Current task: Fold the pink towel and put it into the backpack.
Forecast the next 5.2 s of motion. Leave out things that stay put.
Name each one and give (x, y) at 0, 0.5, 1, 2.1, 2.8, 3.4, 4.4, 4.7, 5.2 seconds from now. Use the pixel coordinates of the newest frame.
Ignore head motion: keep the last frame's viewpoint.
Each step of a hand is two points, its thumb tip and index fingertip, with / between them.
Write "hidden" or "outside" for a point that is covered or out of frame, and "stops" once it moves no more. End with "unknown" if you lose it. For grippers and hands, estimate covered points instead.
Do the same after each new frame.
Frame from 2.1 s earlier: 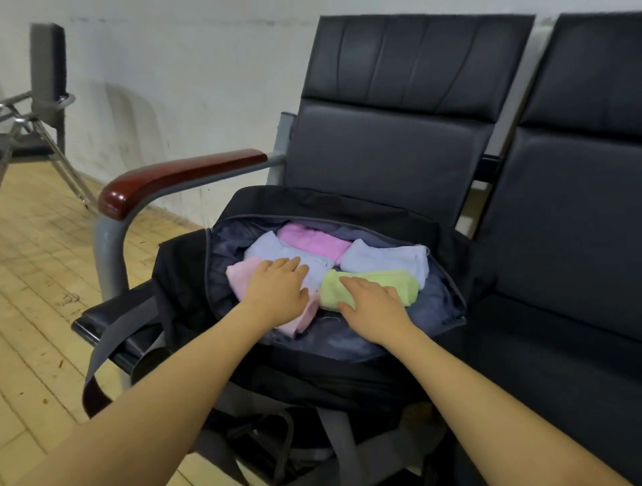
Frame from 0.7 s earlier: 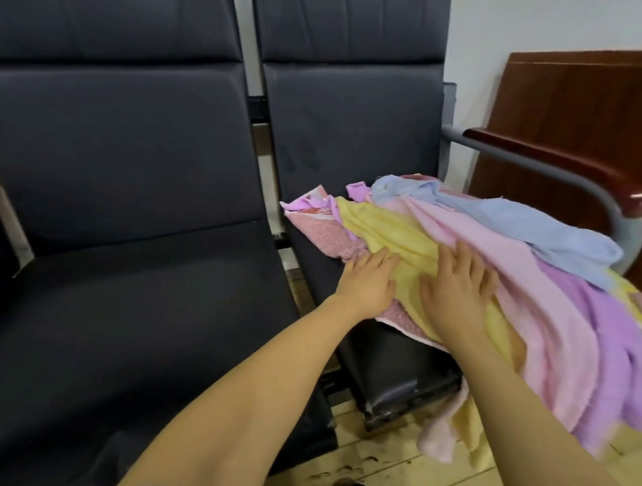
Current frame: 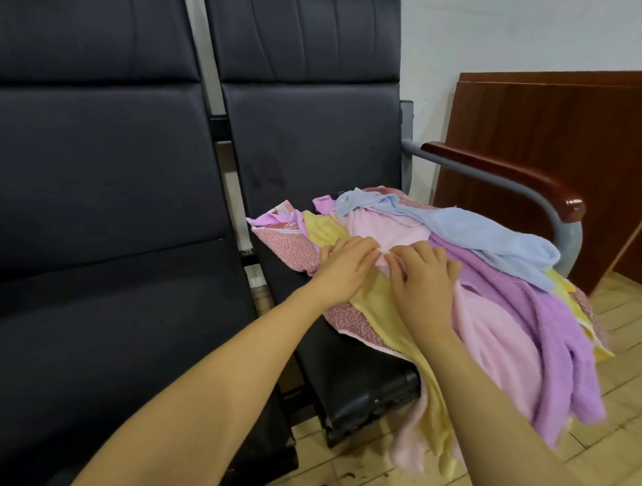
light pink towel: (469, 316) (283, 354) (7, 382) (52, 404) (59, 390) outside (7, 421) outside outside
left hand: (375, 247)/(378, 260) (252, 243)/(255, 254) (1, 303)/(12, 295) (46, 376)/(56, 376) (62, 412)/(46, 407) outside (42, 368)/(43, 367) (26, 377)/outside outside
right hand: (394, 254)/(394, 257) (290, 255)/(294, 266) (97, 280)/(87, 283) (77, 358)/(105, 356) (92, 317)/(109, 322) (97, 268)/(82, 266) (127, 330)/(121, 327) (90, 326)/(93, 331) outside

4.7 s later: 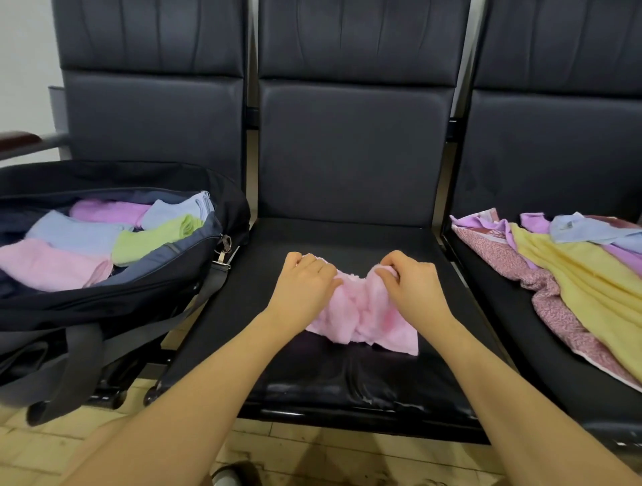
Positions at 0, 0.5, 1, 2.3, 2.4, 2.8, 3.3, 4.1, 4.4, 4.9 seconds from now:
light pink towel: (356, 311) (345, 278) (349, 220) (348, 228) (353, 215) (353, 213) (349, 243) (345, 253) (345, 259) (347, 266)
left hand: (333, 287)/(322, 292) (281, 153)/(284, 163) (202, 69)/(223, 19) (231, 127)/(236, 94) (221, 101)/(225, 65) (205, 57)/(215, 22) (223, 75)/(221, 91) (210, 90)/(218, 100) (212, 130)/(214, 140) (261, 171)/(262, 177)
right hand: (382, 267)/(380, 271) (432, 164)/(430, 154) (532, 51)/(548, 16) (515, 111)/(525, 82) (527, 92)/(542, 57) (559, 48)/(568, 14) (531, 111)/(515, 111) (542, 107)/(522, 109) (518, 135)/(502, 149) (464, 178)/(458, 183)

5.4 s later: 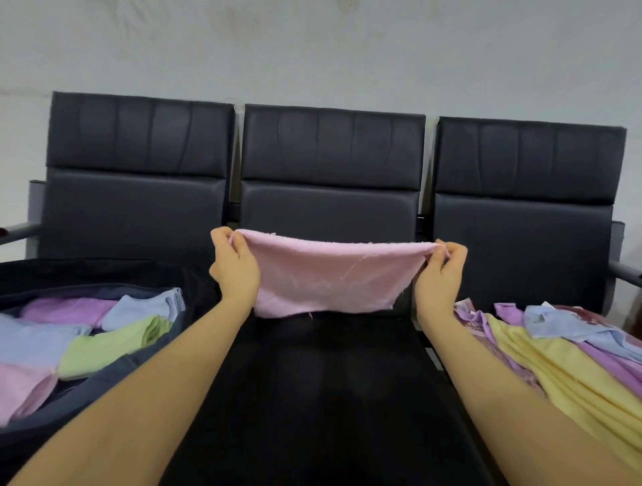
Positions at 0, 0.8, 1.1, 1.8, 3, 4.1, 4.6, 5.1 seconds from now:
light pink towel: (331, 276) (327, 402) (330, 390) (326, 411) (285, 427) (334, 421) (322, 411) (317, 412)
left hand: (232, 233)/(237, 238) (238, 344)/(235, 350) (252, 321)/(248, 326) (302, 399)/(299, 368) (262, 364)/(272, 360) (313, 412)/(309, 378) (310, 407)/(308, 374) (291, 439)/(297, 424)
right hand: (441, 247)/(436, 245) (424, 360)/(417, 364) (418, 343)/(414, 348) (355, 403)/(353, 373) (285, 428)/(280, 402) (367, 383)/(361, 364) (339, 401)/(338, 379) (331, 438)/(350, 437)

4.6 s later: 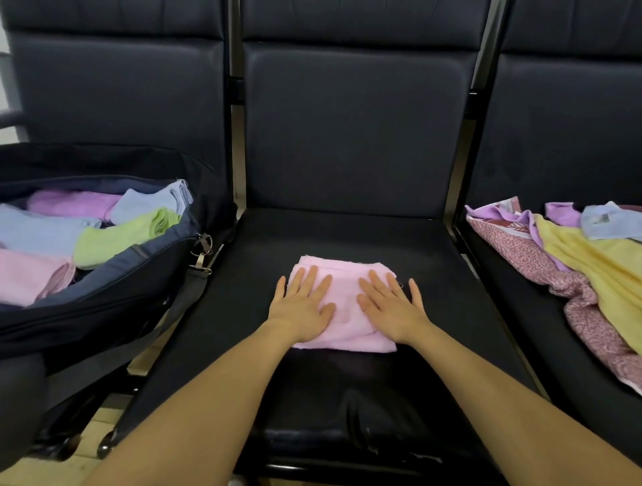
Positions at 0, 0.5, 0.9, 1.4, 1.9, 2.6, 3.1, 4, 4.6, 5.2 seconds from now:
light pink towel: (343, 306) (340, 304) (341, 302) (344, 295) (346, 291) (342, 287) (305, 264) (85, 235) (103, 281) (107, 273)
left hand: (331, 302)/(328, 272) (312, 329)/(317, 316) (312, 345)/(314, 334) (307, 332)/(305, 312) (303, 288)/(300, 292) (307, 269)/(292, 262) (260, 265)/(247, 249) (19, 224)/(21, 219) (65, 253)/(70, 234) (73, 246)/(87, 225)
right hand: (362, 297)/(361, 277) (354, 329)/(373, 330) (362, 346)/(364, 346) (372, 309)/(370, 311) (389, 303)/(387, 301) (366, 273)/(388, 276) (335, 249)/(349, 259) (87, 209)/(117, 210) (88, 269)/(108, 269) (94, 253)/(103, 233)

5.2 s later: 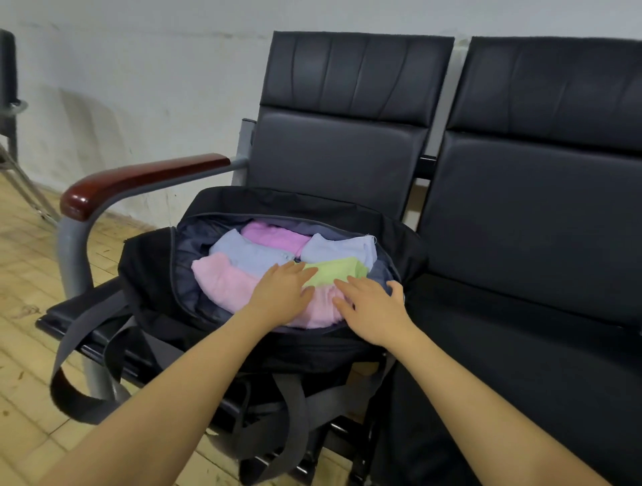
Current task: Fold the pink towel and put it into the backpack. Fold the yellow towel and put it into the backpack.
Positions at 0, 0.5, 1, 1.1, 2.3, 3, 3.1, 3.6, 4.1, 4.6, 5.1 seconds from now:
light pink towel: (319, 308) (307, 299) stops
yellow towel: outside outside outside outside outside (567, 368) (547, 401) (540, 420) (518, 420) (518, 418) (553, 419)
left hand: (313, 282)/(316, 264) (580, 338)/(578, 313) outside outside outside (577, 294)/(572, 292) (578, 303)/(563, 283) (572, 458)/(555, 427) (542, 417)/(517, 416) (503, 403)/(497, 405) (483, 359)/(487, 350)
right hand: (334, 293)/(332, 275) (631, 364)/(619, 337) outside outside outside outside outside/(633, 343) (600, 452)/(579, 420) (562, 406)/(573, 415) (571, 405)/(578, 410) outside/(628, 362)

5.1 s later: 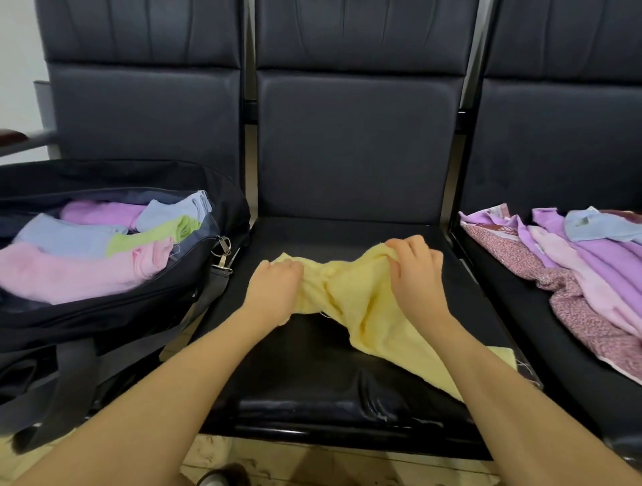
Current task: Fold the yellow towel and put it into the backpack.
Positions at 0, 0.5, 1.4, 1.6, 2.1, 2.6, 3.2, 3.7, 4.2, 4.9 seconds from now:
yellow towel: (369, 309) (350, 318) (367, 305) (371, 310) (372, 314) (356, 326) (350, 317) (343, 315) (346, 250) (369, 223)
left hand: (291, 276)/(296, 268) (300, 311)/(281, 305) (294, 229)/(314, 224) (332, 221)/(350, 213) (370, 234)/(375, 248) (332, 249)/(341, 215) (343, 260)/(333, 256) (304, 235)/(296, 242) (241, 67)/(239, 74) (234, 65)/(241, 46)
right hand: (400, 260)/(386, 247) (360, 288)/(372, 279) (421, 228)/(421, 230) (414, 226)/(418, 219) (379, 260)/(384, 251) (388, 246)/(372, 241) (353, 247)/(351, 250) (390, 234)/(387, 220) (496, 69)/(489, 48) (547, 96)/(552, 63)

